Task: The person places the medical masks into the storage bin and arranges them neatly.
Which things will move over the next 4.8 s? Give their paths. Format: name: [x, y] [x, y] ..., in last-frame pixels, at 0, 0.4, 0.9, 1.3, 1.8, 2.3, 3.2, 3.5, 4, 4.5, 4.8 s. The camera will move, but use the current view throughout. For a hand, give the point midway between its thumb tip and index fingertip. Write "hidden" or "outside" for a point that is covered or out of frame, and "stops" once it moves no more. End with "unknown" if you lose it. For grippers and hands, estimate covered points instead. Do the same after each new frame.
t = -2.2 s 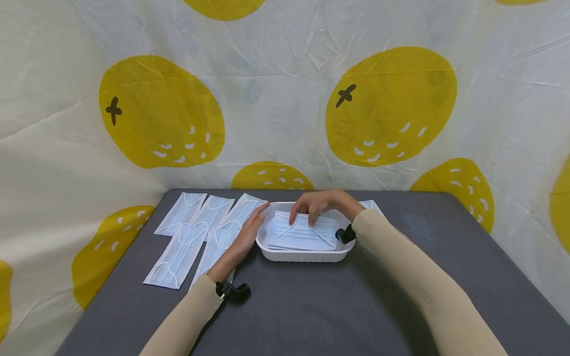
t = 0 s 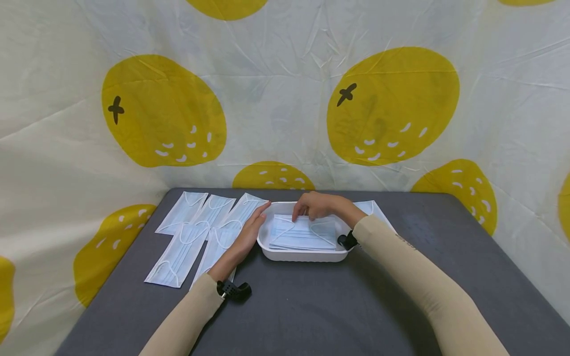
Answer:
right hand: [310, 220] [308, 220] [306, 222] [307, 216] [326, 204] [360, 206] [387, 215] [390, 217] stops

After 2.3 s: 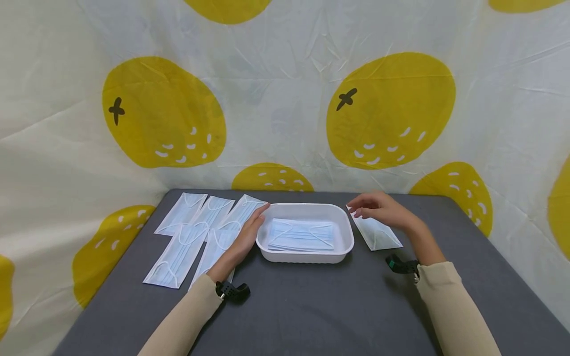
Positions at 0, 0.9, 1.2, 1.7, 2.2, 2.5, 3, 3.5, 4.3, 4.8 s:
right hand: [359, 210] [385, 219] [389, 221] [390, 224] [390, 225] [390, 223] [389, 221] [384, 219] [380, 223] [379, 224]

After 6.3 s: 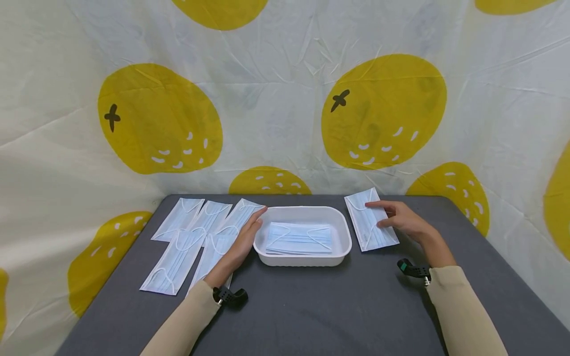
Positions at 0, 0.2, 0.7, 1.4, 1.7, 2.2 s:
light blue medical mask: [371, 220] [371, 218] [370, 214] [367, 212] [364, 211] [362, 210]
right hand: [378, 216] [378, 214] [377, 210] [373, 207] stops

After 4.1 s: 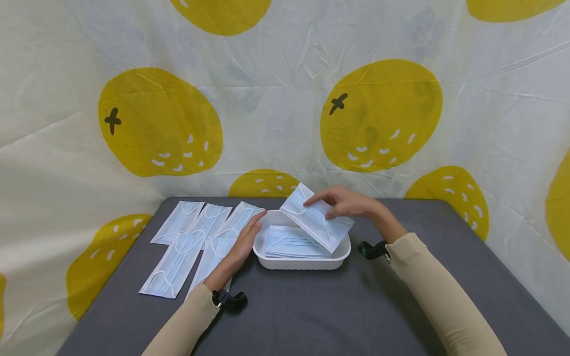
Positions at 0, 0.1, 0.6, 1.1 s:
light blue medical mask: [316, 218] [314, 220] [306, 226] [302, 234]
right hand: [323, 212] [321, 215] [311, 221] [305, 231]

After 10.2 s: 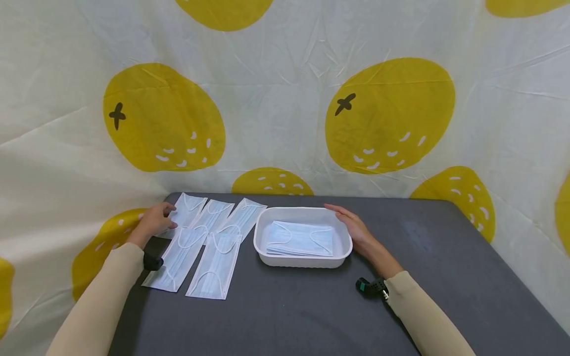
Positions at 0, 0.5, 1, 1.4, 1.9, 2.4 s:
light blue medical mask: [182, 216] [181, 215] [182, 216] [179, 211] [176, 198] [191, 194]
left hand: [180, 218] [181, 218] [180, 219] [175, 215] [170, 203] [187, 198]

